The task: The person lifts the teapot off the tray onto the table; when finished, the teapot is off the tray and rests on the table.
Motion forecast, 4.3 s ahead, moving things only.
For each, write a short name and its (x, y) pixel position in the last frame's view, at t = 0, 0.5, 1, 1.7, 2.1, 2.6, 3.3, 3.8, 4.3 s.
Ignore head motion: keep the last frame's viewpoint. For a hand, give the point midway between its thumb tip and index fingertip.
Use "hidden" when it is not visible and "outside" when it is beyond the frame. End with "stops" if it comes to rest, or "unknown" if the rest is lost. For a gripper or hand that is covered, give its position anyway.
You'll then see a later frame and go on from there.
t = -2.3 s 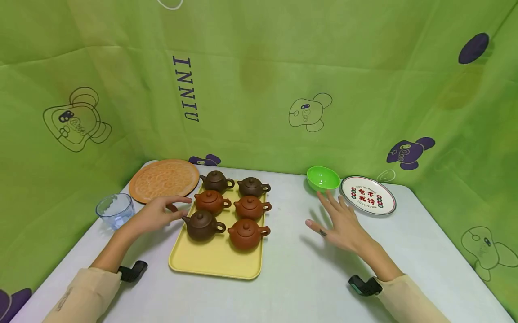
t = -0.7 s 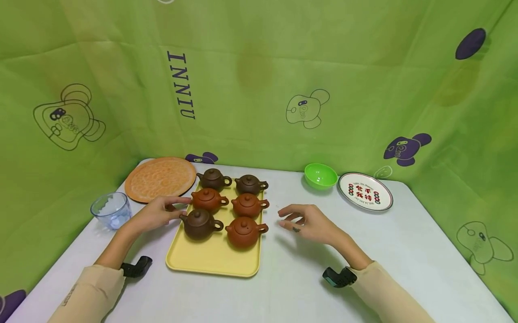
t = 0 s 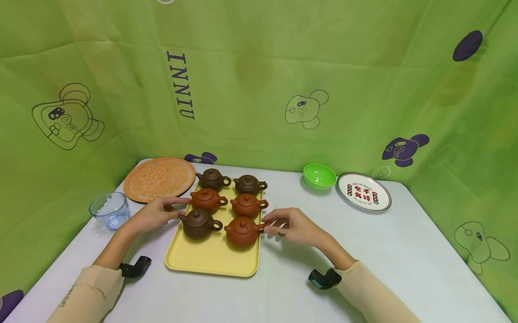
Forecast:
red clay teapot: (242, 232) (242, 232) (242, 233) (242, 232) (242, 234) (248, 229) (272, 213) (285, 201) (287, 196)
right hand: (263, 229) (258, 231) (258, 232) (259, 233) (259, 233) (266, 228) (291, 211) (304, 201) (304, 196)

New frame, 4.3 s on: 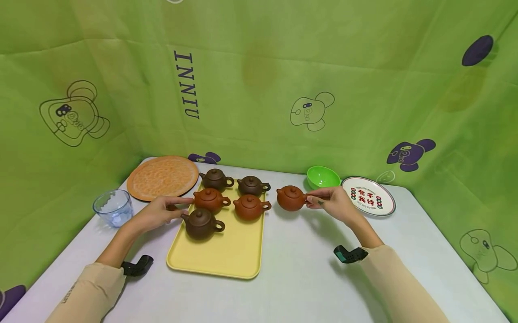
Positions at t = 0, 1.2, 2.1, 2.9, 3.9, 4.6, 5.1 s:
right hand: (308, 199) (303, 198) (312, 194) (271, 206) (220, 223) (215, 227) (219, 225)

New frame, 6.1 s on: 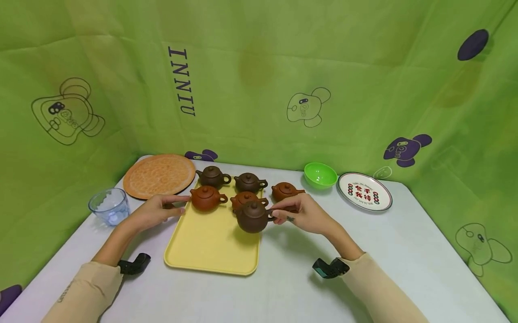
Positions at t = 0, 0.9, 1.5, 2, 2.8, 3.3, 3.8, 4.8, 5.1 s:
dark brown clay teapot: (253, 217) (314, 206) (322, 202) stops
right hand: (271, 215) (332, 207) (342, 203) (340, 200) (344, 198) (326, 193) (290, 197) (262, 203) (262, 203)

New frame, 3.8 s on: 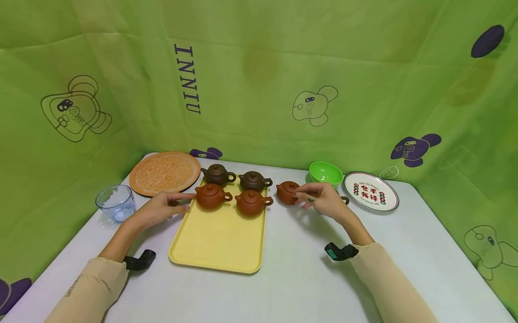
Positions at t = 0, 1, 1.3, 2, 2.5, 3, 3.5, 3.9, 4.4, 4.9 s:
red clay teapot: (250, 203) (251, 203) (251, 203) (252, 203) (269, 207) (285, 215) stops
right hand: (295, 196) (266, 202) (266, 202) (269, 201) (286, 205) (303, 214) (308, 216) stops

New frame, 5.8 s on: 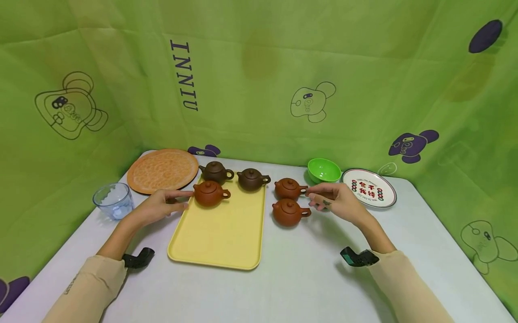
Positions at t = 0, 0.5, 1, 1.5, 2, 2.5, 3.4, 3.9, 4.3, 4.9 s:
red clay teapot: (208, 193) (208, 193) (208, 193) (208, 193) (208, 193) (208, 193) (217, 190) (247, 189) (271, 189) (307, 195)
right hand: (309, 196) (279, 191) (246, 191) (227, 190) (220, 192) (220, 193) (232, 188) (263, 187) (289, 188) (326, 195)

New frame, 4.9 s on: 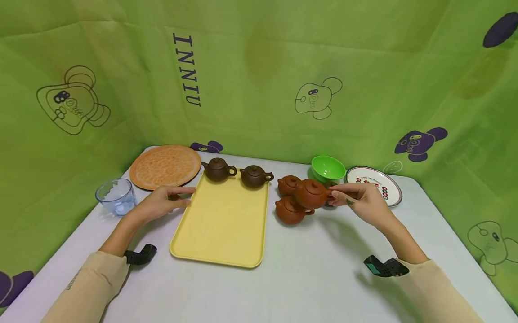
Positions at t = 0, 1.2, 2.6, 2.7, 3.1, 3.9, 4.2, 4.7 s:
red clay teapot: (311, 194) (334, 215) (331, 219) stops
right hand: (330, 193) (355, 216) (352, 218) (353, 218) (353, 217) (345, 194) (323, 183) (290, 169)

